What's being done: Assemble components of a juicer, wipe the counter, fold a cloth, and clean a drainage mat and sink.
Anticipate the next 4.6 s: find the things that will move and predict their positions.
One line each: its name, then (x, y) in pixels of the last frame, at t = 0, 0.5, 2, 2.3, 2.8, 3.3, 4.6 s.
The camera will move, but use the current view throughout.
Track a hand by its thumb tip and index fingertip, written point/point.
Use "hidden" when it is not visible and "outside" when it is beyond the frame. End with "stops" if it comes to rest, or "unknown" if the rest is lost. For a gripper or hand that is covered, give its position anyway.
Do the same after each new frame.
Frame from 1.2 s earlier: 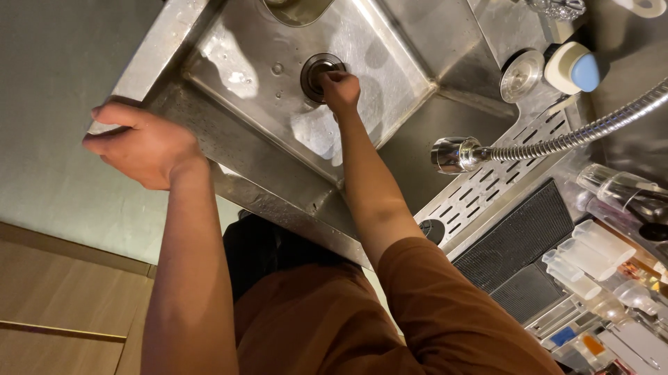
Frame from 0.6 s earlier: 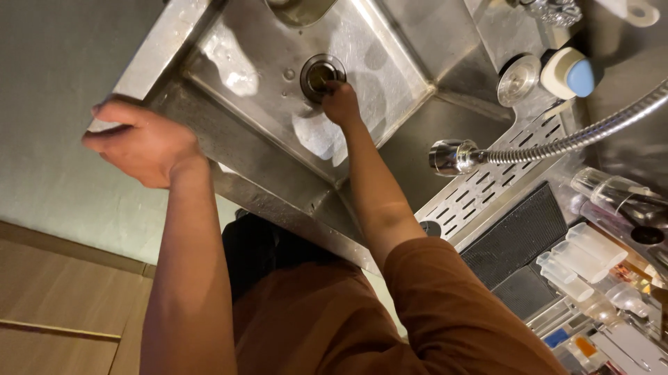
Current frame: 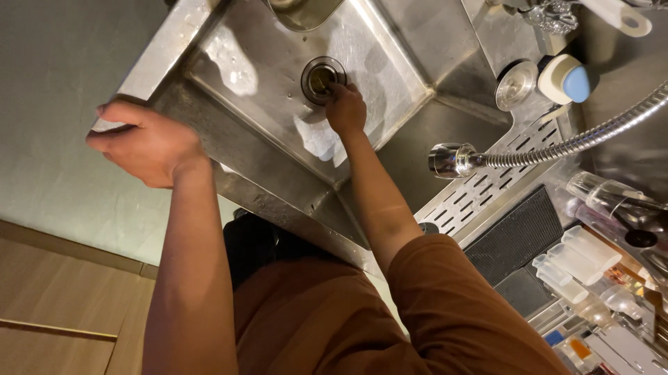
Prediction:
metal sink strainer basket: (323, 80) (322, 82) (327, 110) (234, 195) hidden hidden hidden
left hand: (99, 109)/(111, 125) (99, 110)/(111, 127) (150, 106)/(139, 127) (171, 127)/(176, 135) outside outside outside
right hand: (332, 96)/(331, 85) (330, 91)/(332, 93) (315, 130)/(340, 123) (222, 208)/(231, 209) unknown

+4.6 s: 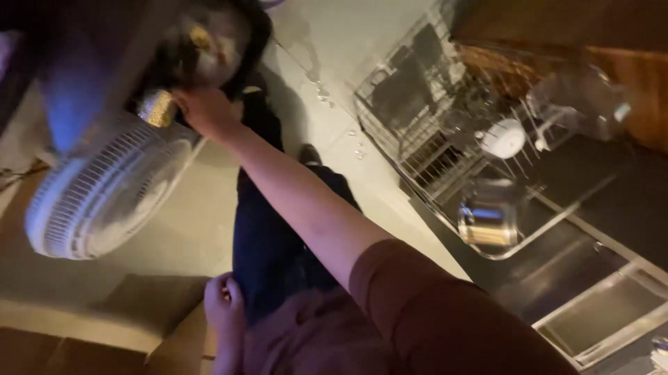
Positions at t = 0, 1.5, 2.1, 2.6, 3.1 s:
metal sink strainer basket: (159, 106) (518, 244) (524, 250) stops
left hand: (231, 283)/(230, 277) (403, 347)/(393, 340) (655, 272)/(644, 262) (601, 308)/(601, 299) (643, 263)/(639, 269)
right hand: (174, 104)/(175, 100) (514, 253)/(510, 249) (562, 307)/(559, 301) (585, 309)/(577, 302) (601, 367)/(589, 364)

